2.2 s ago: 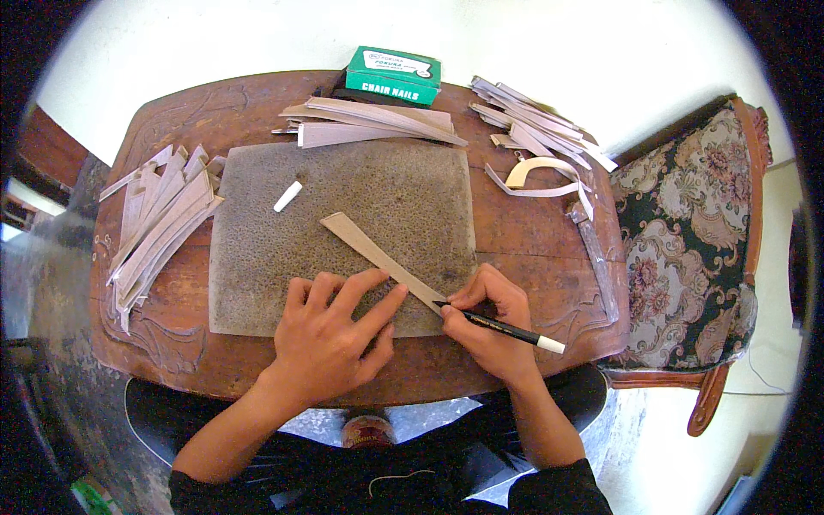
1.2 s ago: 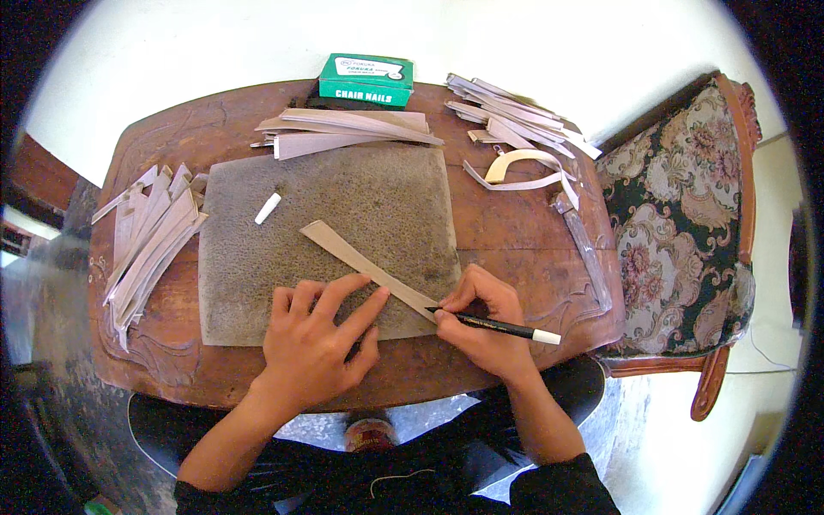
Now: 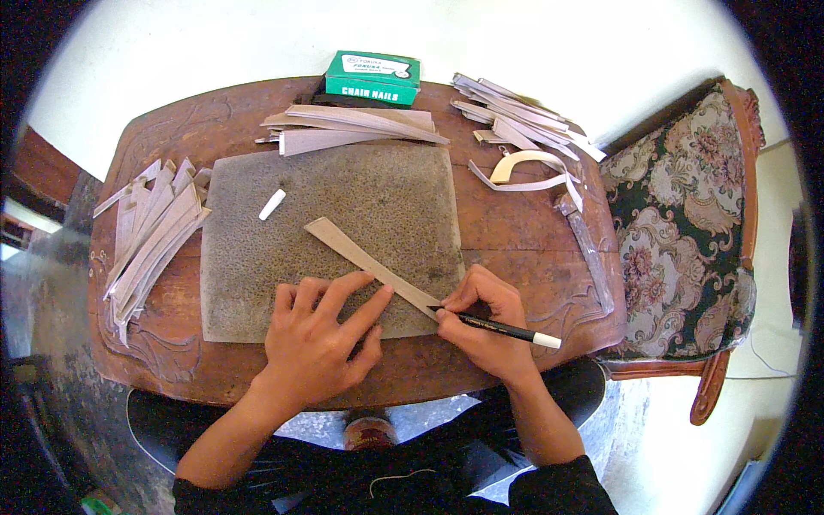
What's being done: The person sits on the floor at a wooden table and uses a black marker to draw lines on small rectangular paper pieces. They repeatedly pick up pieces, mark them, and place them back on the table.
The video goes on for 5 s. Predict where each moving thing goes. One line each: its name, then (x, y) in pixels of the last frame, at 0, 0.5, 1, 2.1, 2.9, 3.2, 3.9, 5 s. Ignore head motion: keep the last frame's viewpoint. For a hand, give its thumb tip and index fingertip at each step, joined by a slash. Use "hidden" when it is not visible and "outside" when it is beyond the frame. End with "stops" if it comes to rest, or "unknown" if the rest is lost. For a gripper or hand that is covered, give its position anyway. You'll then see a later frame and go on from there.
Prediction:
black marker with white end: (496, 327) (502, 323) (509, 324) (494, 323) (496, 323) (506, 320) (509, 322) (534, 303)
left hand: (366, 334)/(387, 291) (370, 331)/(384, 291) (382, 337)/(393, 288) (387, 343)/(398, 296) stops
right hand: (442, 315)/(459, 313) (443, 314)/(460, 310) (448, 310)/(467, 306) (438, 311)/(457, 303) (438, 311)/(458, 303) (445, 311)/(464, 303) (450, 316)/(470, 308) (474, 284)/(487, 299)

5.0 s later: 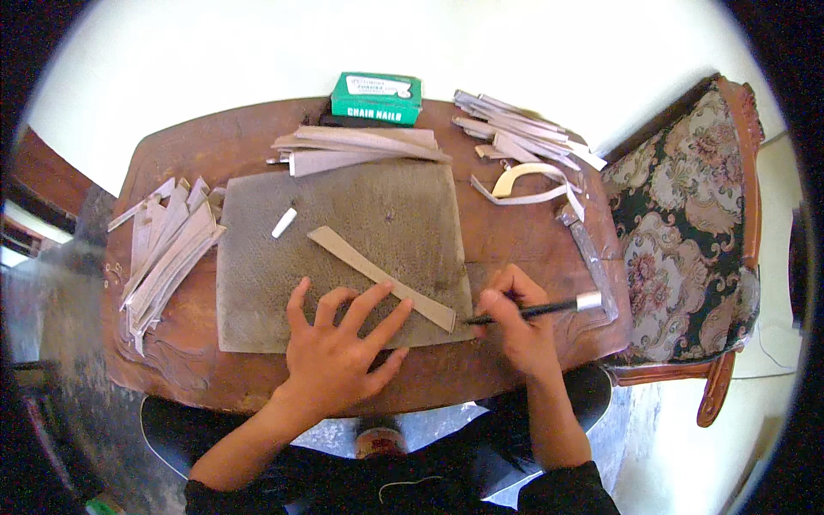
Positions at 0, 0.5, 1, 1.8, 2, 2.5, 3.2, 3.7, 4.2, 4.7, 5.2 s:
black marker with white end: (534, 310) (527, 295) (343, 312) (352, 317) stops
tan paper strip with flared ends: (382, 279) (384, 278) (366, 259) (371, 271) (364, 267) (353, 168) (379, 142) (357, 139) stops
tapered tan paper strip: hidden hidden hidden hidden hidden hidden hidden hidden (523, 150) (530, 139) (455, 223)
left hand: (397, 351)/(406, 306) (346, 302)/(342, 254) (283, 261)/(282, 231) (321, 282)/(327, 257) (319, 275)/(328, 240) (302, 182)/(309, 153) (329, 146)/(342, 121) (486, 159)/(498, 144) (482, 155)/(493, 139) (480, 130)/(491, 111) (385, 225)/(410, 188)
right hand: (477, 294)/(490, 308) (461, 329)/(470, 315) (374, 331)/(379, 308) (415, 302)/(420, 283) (424, 297)/(425, 276) (414, 188)/(412, 166) (430, 173)/(428, 153) (561, 174)/(559, 165) (556, 192)/(549, 179) (573, 159)/(574, 154) (522, 242)/(515, 230)

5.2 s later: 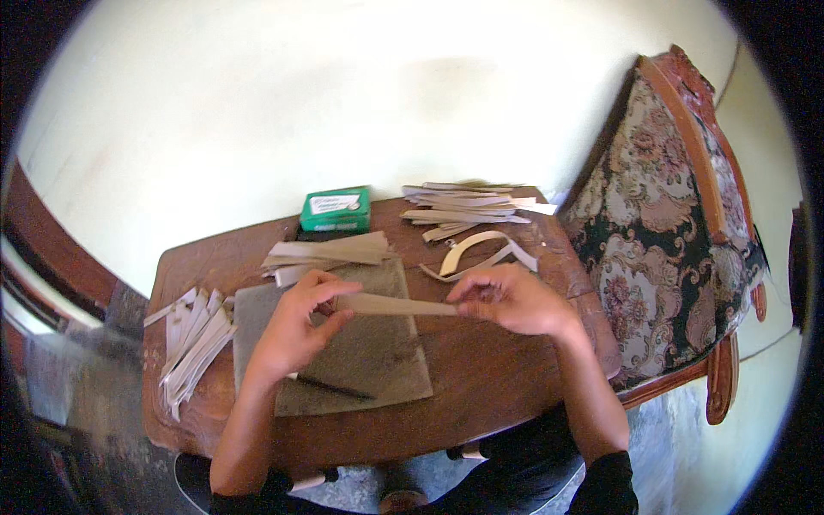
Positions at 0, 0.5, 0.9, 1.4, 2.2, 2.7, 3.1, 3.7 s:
black marker with white end: (330, 388) (330, 388) (327, 386) (351, 331) (389, 340) (373, 334) stops
tapered tan paper strip: (399, 306) (373, 359) (355, 354) (373, 361) (363, 359) (335, 349) stops
left hand: (347, 317)/(359, 287) (322, 359)/(332, 343) (324, 357)/(330, 343) (322, 352)/(322, 341) (316, 361)/(317, 351) (312, 368)/(319, 354) stops
right hand: (460, 309)/(455, 301) (415, 375)/(409, 358) (353, 401)/(353, 384) (385, 359)/(384, 350) (358, 347)/(367, 338) (337, 346)/(349, 337) (338, 345)/(354, 339) (339, 346)/(355, 340)

